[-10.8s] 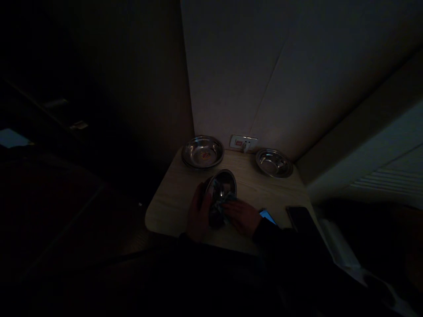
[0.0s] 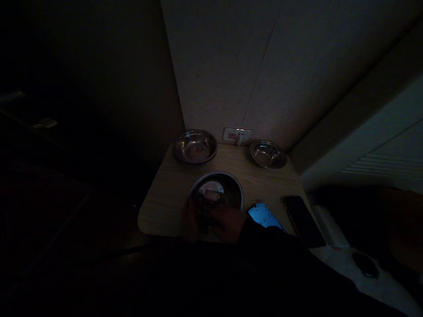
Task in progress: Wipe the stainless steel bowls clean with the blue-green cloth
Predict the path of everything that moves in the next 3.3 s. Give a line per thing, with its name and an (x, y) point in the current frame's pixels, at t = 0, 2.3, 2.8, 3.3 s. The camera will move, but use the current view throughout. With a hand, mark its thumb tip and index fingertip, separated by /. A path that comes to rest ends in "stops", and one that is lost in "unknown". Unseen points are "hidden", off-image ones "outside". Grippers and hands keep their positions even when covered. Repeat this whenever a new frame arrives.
blue-green cloth: (206, 215) (202, 203) (203, 204) (205, 205)
right hand: (214, 226)/(206, 220) (203, 214)/(194, 202) (206, 216)/(198, 204) (206, 217)/(199, 208)

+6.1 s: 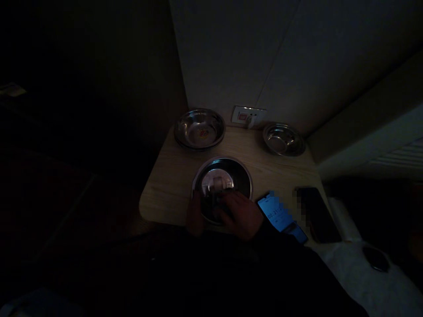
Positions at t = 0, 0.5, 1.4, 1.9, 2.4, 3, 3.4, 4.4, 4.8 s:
blue-green cloth: (217, 204) (216, 195) (208, 193) (208, 191) (208, 190) (212, 202) (209, 189) (215, 200) (214, 197)
right hand: (218, 208)/(218, 203) (215, 199)/(214, 194) (209, 188)/(209, 189) (211, 185)/(209, 187) (208, 187)/(208, 189) (213, 198)/(213, 199) (211, 190)/(209, 188) (211, 191)/(209, 190) (215, 198)/(214, 200)

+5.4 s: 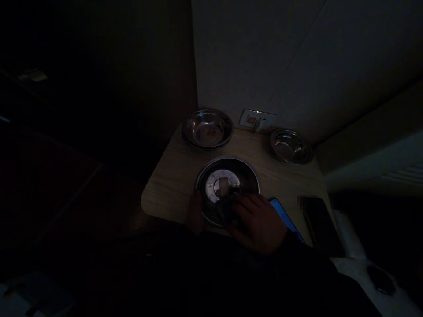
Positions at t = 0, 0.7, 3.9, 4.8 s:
blue-green cloth: (229, 210) (219, 191) (220, 199) (243, 189)
right hand: (229, 224)/(229, 208) (220, 201)/(212, 196) (221, 202)/(217, 200) (255, 179)/(246, 177)

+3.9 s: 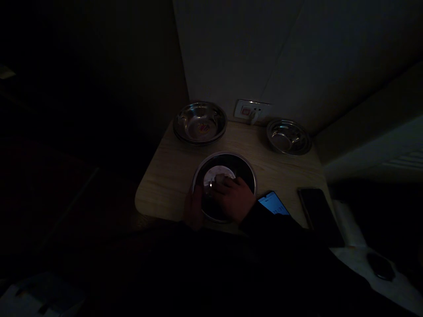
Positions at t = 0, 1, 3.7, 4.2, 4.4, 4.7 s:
stainless steel bowl: (224, 186) (219, 186) (210, 186) (221, 186) (222, 184) (234, 188)
blue-green cloth: (215, 195) (238, 184) (221, 201) (222, 198) (205, 198) (229, 164)
left hand: (198, 184)/(205, 182) (193, 184)/(201, 184) (188, 185)/(194, 186) (192, 185)/(198, 183) (196, 187)/(195, 186) (199, 186)/(206, 186)
right hand: (217, 198)/(213, 196) (250, 174)/(241, 172) (221, 214)/(216, 207) (222, 204)/(219, 199) (210, 214)/(202, 202) (231, 173)/(223, 168)

